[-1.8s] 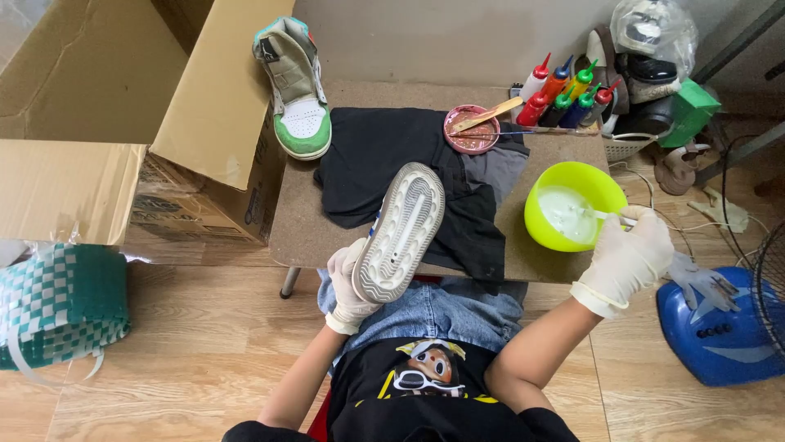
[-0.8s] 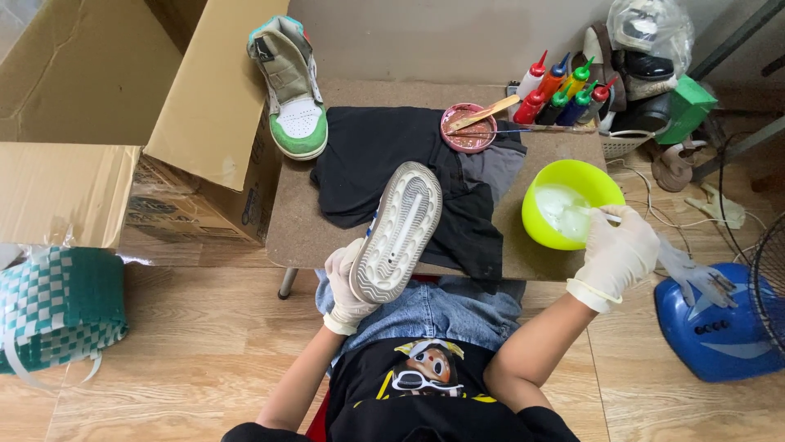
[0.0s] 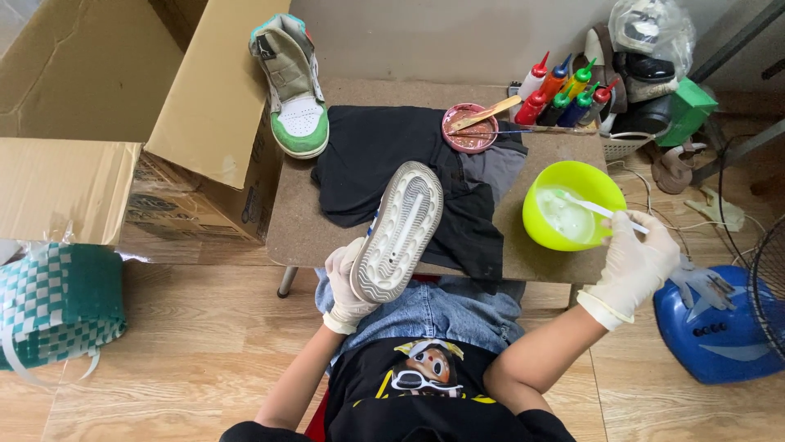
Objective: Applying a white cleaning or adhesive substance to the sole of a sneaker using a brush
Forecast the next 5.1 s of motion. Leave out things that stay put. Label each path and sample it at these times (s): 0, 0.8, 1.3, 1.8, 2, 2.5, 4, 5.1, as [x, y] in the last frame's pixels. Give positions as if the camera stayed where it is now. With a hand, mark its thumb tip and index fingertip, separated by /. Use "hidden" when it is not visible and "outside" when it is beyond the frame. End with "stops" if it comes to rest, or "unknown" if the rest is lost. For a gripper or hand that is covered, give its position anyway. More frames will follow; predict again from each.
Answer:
white toothbrush: [604, 211] [587, 242] [572, 239] [570, 240] [583, 240] [588, 235] [432, 221] [422, 205]
left hand: [398, 269]/[381, 248] [394, 270]/[376, 237] [398, 272]/[380, 240] [397, 270]/[383, 250] [408, 271]/[371, 235] [394, 271]/[376, 241] [394, 289]/[353, 240] [393, 276]/[360, 240]
right hand: [618, 219]/[630, 209] [608, 270]/[607, 254] [590, 267]/[607, 281] [585, 260]/[577, 266] [591, 257]/[589, 263] [593, 256]/[600, 275] [434, 230]/[441, 232] [428, 207]/[436, 214]

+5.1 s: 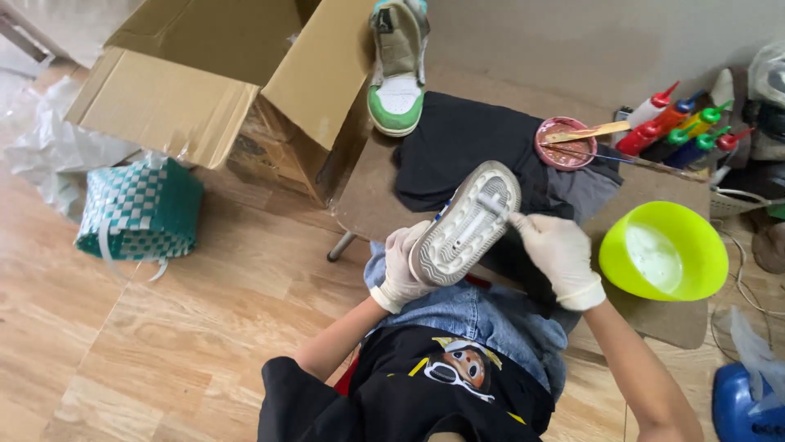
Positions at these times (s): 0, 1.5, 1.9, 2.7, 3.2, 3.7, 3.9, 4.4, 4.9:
white toothbrush: [505, 214] [500, 218] [499, 228] [518, 210] [513, 208] [521, 205] [522, 202] [521, 213] [519, 222]
left hand: [462, 275]/[439, 232] [460, 259]/[436, 243] [461, 245]/[434, 247] [466, 257]/[443, 236] [462, 257]/[445, 234] [461, 261]/[444, 244] [464, 267]/[448, 243] [466, 268]/[445, 233] [469, 263]/[446, 236]
right hand: [513, 218]/[517, 226] [504, 221]/[508, 233] [507, 232]/[508, 243] [527, 211]/[535, 223] [519, 211]/[525, 229] [523, 206]/[530, 226] [525, 202]/[535, 226] [528, 215]/[535, 235] [527, 225]/[531, 240]

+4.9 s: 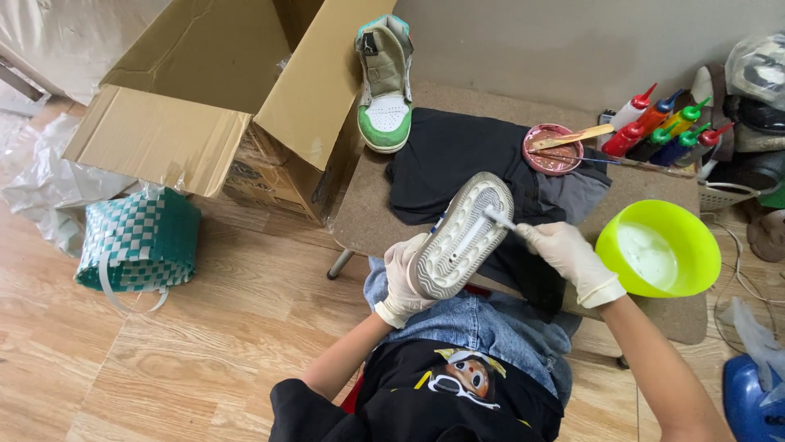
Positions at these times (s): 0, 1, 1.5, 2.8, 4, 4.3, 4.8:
white toothbrush: [512, 226] [505, 239] [511, 239] [498, 239] [470, 270] [469, 271] [464, 276]
left hand: [462, 269]/[438, 243] [450, 296]/[433, 244] [461, 272]/[436, 265] [459, 281]/[432, 238] [454, 280]/[431, 266] [463, 277]/[436, 254] [457, 290]/[431, 256]
right hand: [519, 229]/[525, 243] [504, 239]/[511, 249] [521, 243]/[528, 254] [504, 244]/[512, 248] [470, 272]/[473, 278] [470, 270]/[474, 277] [467, 276]/[469, 283]

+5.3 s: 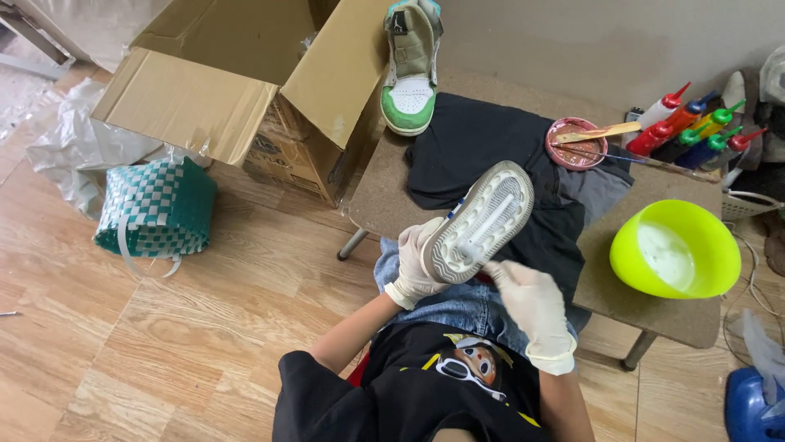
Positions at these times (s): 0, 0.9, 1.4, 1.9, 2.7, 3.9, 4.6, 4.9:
white sneaker with blue stripes and grey sole: [478, 222] [487, 227] [483, 226] [477, 225] [477, 227] [475, 224] [433, 214] [427, 206]
white toothbrush: [486, 263] [497, 261] [514, 244] [518, 241] [523, 215] [496, 229] [460, 217] [478, 232]
left hand: [479, 273]/[449, 217] [480, 282]/[460, 241] [475, 278]/[455, 228] [465, 276]/[449, 221] [461, 266]/[450, 225] [463, 277]/[439, 218] [396, 202]/[386, 184] [373, 192]/[370, 176]
right hand: [486, 264]/[487, 271] [497, 264]/[506, 266] [518, 247]/[526, 252] [528, 243]/[528, 256] [532, 213]/[544, 212] [500, 230]/[520, 225] [476, 217]/[494, 226] [493, 234]/[501, 245]

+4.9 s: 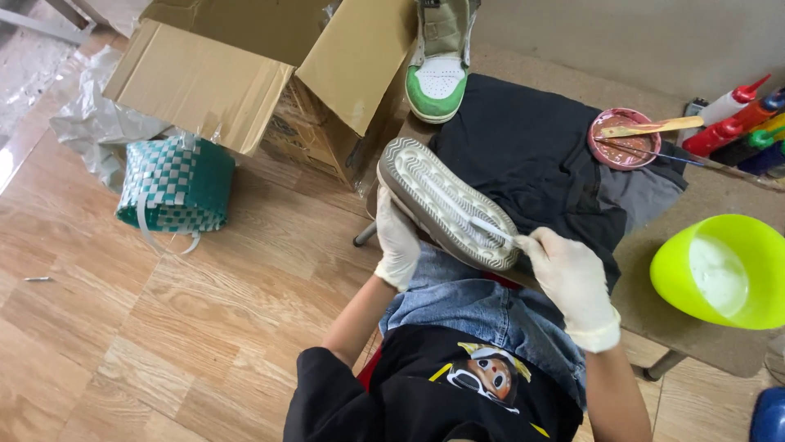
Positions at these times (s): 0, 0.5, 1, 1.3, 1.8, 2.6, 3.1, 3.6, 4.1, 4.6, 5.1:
white sneaker with blue stripes and grey sole: [448, 205] [471, 217] [481, 217] [479, 217] [474, 214] [473, 212] [481, 216] [478, 217] [473, 215] [482, 215] [466, 214]
white toothbrush: [502, 235] [503, 227] [525, 251] [512, 251] [479, 212] [483, 213] [512, 253] [517, 257] [479, 209] [527, 271] [471, 198]
left hand: [390, 189]/[387, 169] [413, 174]/[438, 184] [416, 177]/[439, 190] [415, 176]/[438, 187] [415, 177]/[439, 186] [411, 186]/[440, 181] [412, 185]/[441, 181] [413, 179]/[435, 189] [412, 181]/[434, 191] [411, 185]/[441, 180] [410, 182]/[432, 187]
right hand: [520, 239]/[526, 250] [512, 232]/[519, 244] [539, 256]/[556, 272] [524, 260]/[532, 270] [487, 221]/[495, 231] [498, 224]/[508, 238] [531, 264]/[538, 275] [526, 269]/[539, 292] [492, 219]/[504, 231] [549, 287]/[557, 296] [489, 210]/[492, 207]

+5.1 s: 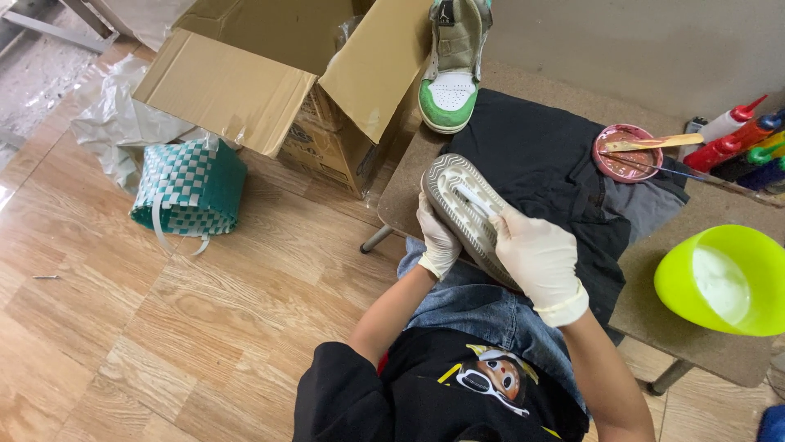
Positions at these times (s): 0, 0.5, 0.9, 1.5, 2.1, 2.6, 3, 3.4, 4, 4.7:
white sneaker with blue stripes and grey sole: [478, 221] [481, 221] [493, 222] [478, 222] [494, 221] [489, 219] [495, 219] [496, 221] [494, 224] [487, 223]
white toothbrush: [483, 206] [487, 213] [529, 256] [483, 206] [527, 254] [523, 249] [529, 252] [536, 249] [509, 224] [491, 209]
left hand: [426, 187]/[447, 193] [423, 189]/[447, 193] [428, 195]/[451, 187] [428, 187]/[446, 185] [433, 186]/[453, 187] [423, 187]/[446, 186] [426, 191]/[453, 185] [427, 195]/[453, 186] [428, 188]/[457, 178] [424, 183]/[452, 175]
right hand: [501, 218]/[503, 215] [501, 225]/[513, 238] [550, 264]/[559, 274] [497, 212]/[507, 220] [540, 263]/[558, 279] [529, 257]/[547, 278] [545, 258]/[556, 268] [553, 261]/[566, 271] [528, 237]/[535, 238] [505, 214]/[517, 224]

